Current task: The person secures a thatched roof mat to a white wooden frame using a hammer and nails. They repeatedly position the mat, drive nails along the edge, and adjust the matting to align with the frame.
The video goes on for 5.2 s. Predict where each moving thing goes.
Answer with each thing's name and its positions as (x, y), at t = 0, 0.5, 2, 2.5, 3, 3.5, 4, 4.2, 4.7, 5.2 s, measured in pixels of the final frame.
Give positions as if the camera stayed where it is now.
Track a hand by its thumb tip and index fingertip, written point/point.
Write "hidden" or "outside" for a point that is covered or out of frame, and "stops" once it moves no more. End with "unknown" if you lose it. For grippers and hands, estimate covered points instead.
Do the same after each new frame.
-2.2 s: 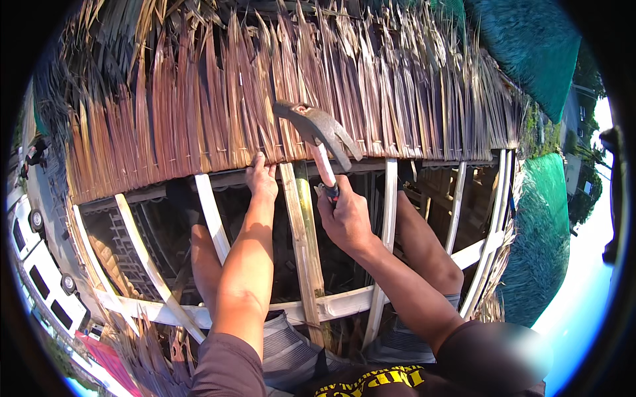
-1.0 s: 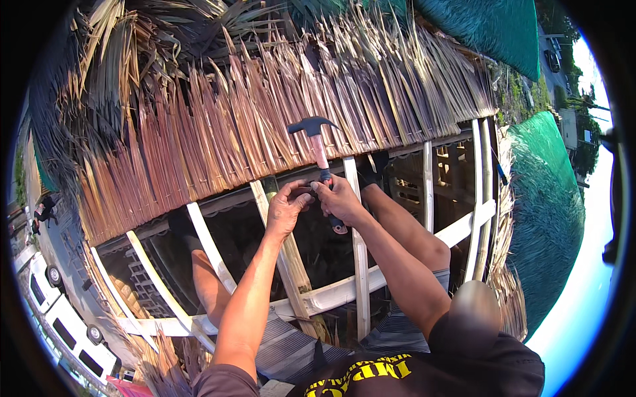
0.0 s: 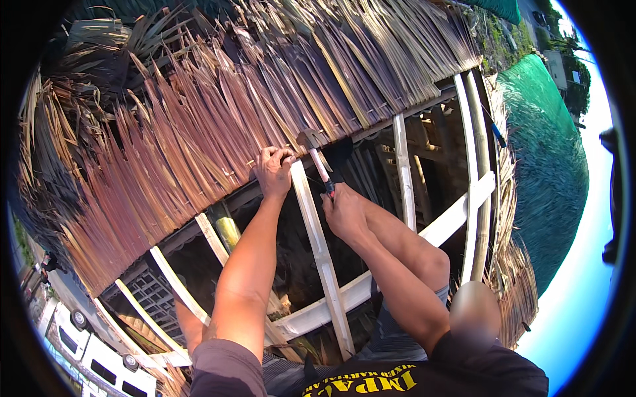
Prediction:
claw hammer: (320, 167) (313, 176) (313, 177) (379, 147) (428, 149) (420, 139) (417, 127) (413, 118) stops
small metal nail: hidden hidden hidden (361, 171) (409, 160) (384, 105) (388, 105) stops
left hand: (294, 157)/(289, 153) (290, 158)/(285, 154) (263, 159)/(262, 160) (360, 169)/(358, 166) (408, 162)/(405, 158) (385, 116)/(384, 110) (386, 110)/(385, 105) stops
right hand: (325, 198)/(334, 200) (319, 201)/(327, 201) (324, 201)/(333, 199) (366, 164)/(372, 177) (417, 156)/(416, 166) (414, 159)/(416, 167) (417, 147)/(422, 149) stops

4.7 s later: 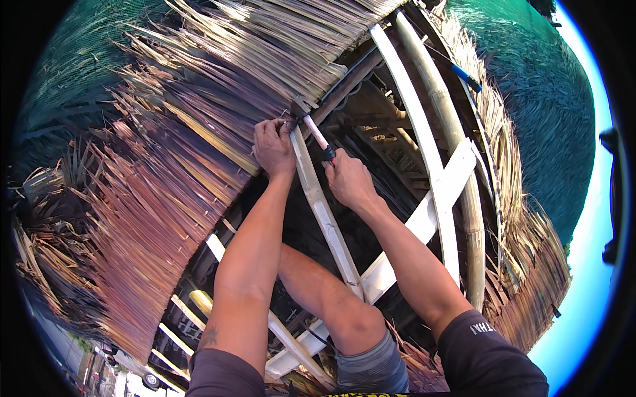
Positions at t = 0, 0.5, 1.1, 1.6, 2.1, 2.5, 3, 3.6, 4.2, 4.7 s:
claw hammer: (316, 133) (310, 133) (315, 137) (316, 142) (336, 135) (388, 363) hidden outside outside (203, 390)
left hand: (288, 125)/(282, 123) (289, 129)/(283, 127) (259, 145)/(265, 146) (263, 146)/(263, 148) (310, 200)/(303, 186) (363, 388)/(349, 375) outside outside (250, 363)/(229, 364) (253, 371)/(231, 370)
right hand: (328, 165)/(339, 163) (323, 166)/(334, 163) (326, 166)/(337, 164) (325, 165)/(334, 160) (333, 173)/(340, 179) (352, 379)/(367, 375) outside outside outside outside/(219, 389)

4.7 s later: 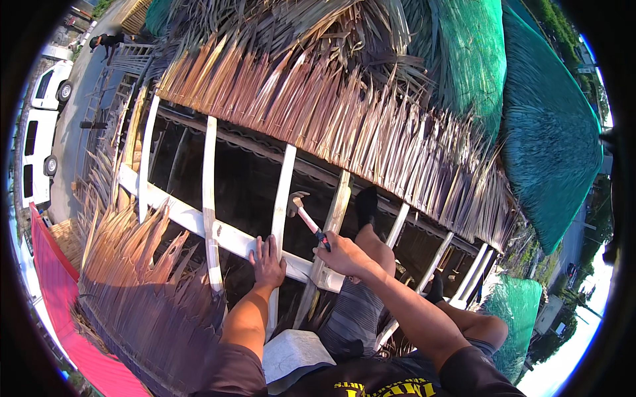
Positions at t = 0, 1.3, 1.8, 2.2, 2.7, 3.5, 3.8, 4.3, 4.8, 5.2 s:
claw hammer: (310, 223) (493, 253) (480, 276) (465, 272) (467, 252) (477, 245) (477, 243) (479, 247) stops
machete with blue handle: (480, 288) (480, 288) (480, 288) (470, 292) (491, 268) (494, 260) (500, 256) (492, 254) (499, 252) (513, 246)
thatched palm-leaf mat: (482, 208) (482, 208) (482, 208) (482, 208) (482, 208) (482, 208) (482, 208) (490, 218) (496, 221) (509, 223)
left hand: (283, 260)/(271, 236) (496, 254)/(497, 243) (485, 280)/(485, 272) (469, 274)/(470, 266) (472, 251)/(473, 247) (476, 244)/(476, 243) (476, 242)/(478, 240) (476, 245)/(482, 241) (477, 247)/(481, 242) (482, 245)/(483, 243)
right hand: (317, 250)/(329, 243) (487, 270)/(495, 261) (490, 284)/(489, 283) (474, 283)/(472, 282) (480, 279)/(481, 278) (486, 273)/(486, 274) (492, 269)/(493, 270) (489, 246)/(489, 245) (494, 242)/(494, 244) (503, 239)/(502, 239)

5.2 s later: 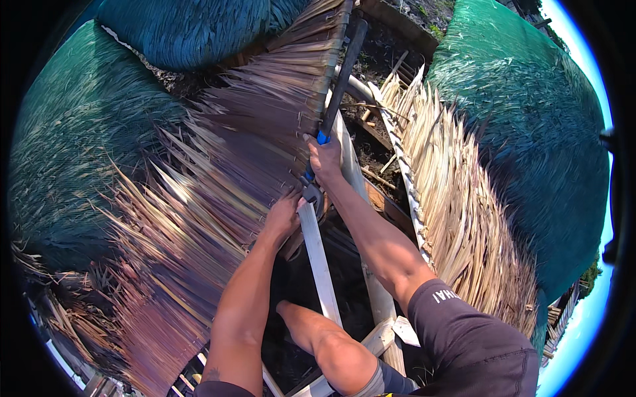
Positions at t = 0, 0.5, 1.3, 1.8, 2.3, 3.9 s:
claw hammer: (306, 201) (256, 228) (260, 234) (262, 279) (255, 299) outside
machete with blue handle: (337, 94) (285, 127) (348, 200) (400, 206) (396, 198) (406, 215)
thatched palm-leaf mat: (278, 99) (129, 38) (178, 166) (211, 203) (210, 222) (180, 256)
left hand: (302, 203)/(302, 190) (243, 132)/(197, 129) (199, 182)/(209, 181) (220, 238)/(228, 239) (217, 261)/(227, 262) outside
right hand: (305, 134)/(309, 133) (280, 181)/(277, 169) (376, 219)/(380, 212) (407, 221)/(412, 213) (409, 208)/(407, 201) outside

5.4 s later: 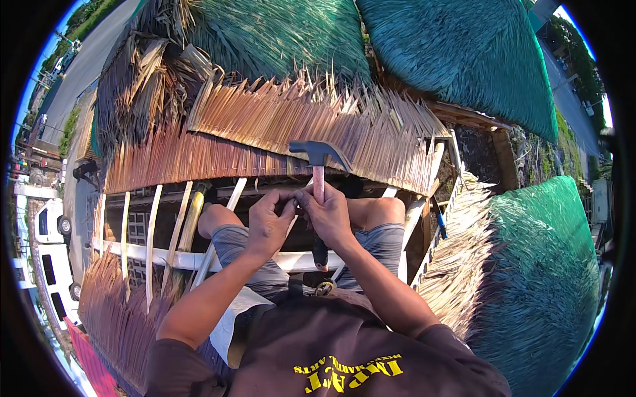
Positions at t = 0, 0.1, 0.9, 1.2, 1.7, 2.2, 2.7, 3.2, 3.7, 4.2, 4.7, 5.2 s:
claw hammer: (319, 191) (329, 178) (361, 145) (361, 158) (351, 136) (388, 90) (397, 138) (385, 179) (402, 171) (394, 187) (414, 197) (408, 173)
thatched palm-leaf mat: (323, 124) (323, 124) (323, 124) (332, 129) (341, 114) (338, 40) (390, 97) (377, 140) (380, 140) (383, 142) (392, 143) (391, 144)
small metal nail: hidden hidden hidden hidden hidden hidden hidden hidden hidden (356, 187) (395, 170) (396, 170)
left hand: (295, 203)/(294, 197) (308, 194)/(309, 187) (338, 169)/(334, 170) (343, 162)/(340, 162) (323, 118)/(322, 118) (368, 60)/(369, 58) (327, 182)/(325, 181) (317, 171)/(316, 171) (312, 175)/(311, 174) (355, 186)/(355, 185) (395, 170)/(394, 169) (396, 172)/(395, 170)
right hand: (299, 193)/(302, 196) (313, 179)/(316, 185) (361, 151)/(365, 149) (363, 166)/(367, 161) (358, 138)/(357, 132) (385, 96)/(391, 94) (395, 125)/(394, 130) (390, 170)/(389, 174) (397, 171)/(400, 178) (391, 181)/(393, 189) (408, 194)/(408, 203) (406, 181)/(410, 183)

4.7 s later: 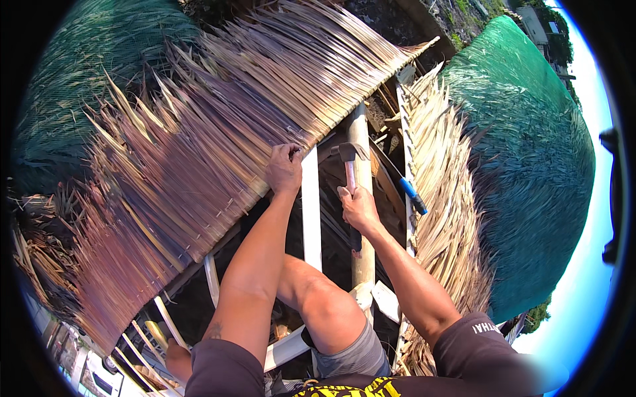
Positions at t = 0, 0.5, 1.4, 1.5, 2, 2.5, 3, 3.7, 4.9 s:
claw hammer: (351, 184) (321, 161) (322, 159) (328, 156) (340, 149) (260, 186) (238, 275) (215, 267) (216, 259)
thatched palm-leaf mat: (268, 109) (268, 110) (268, 110) (268, 111) (264, 113) (249, 119) stops
small metal nail: hidden hidden hidden hidden hidden (254, 207) (190, 255) (203, 244) (203, 241)
left hand: (298, 152)/(294, 149) (301, 153)/(298, 149) (267, 167)/(268, 166) (267, 168)/(268, 167) (271, 168)/(270, 170) (257, 210)/(248, 204) (190, 257)/(187, 255) (207, 246)/(204, 243) (206, 249)/(198, 245)
right hand: (339, 187)/(345, 197) (324, 179)/(333, 175) (323, 174)/(332, 175) (328, 178)/(336, 176) (329, 168)/(333, 170) (245, 194)/(253, 201) (234, 282)/(242, 281) (226, 286)/(232, 276) (231, 275)/(234, 268)

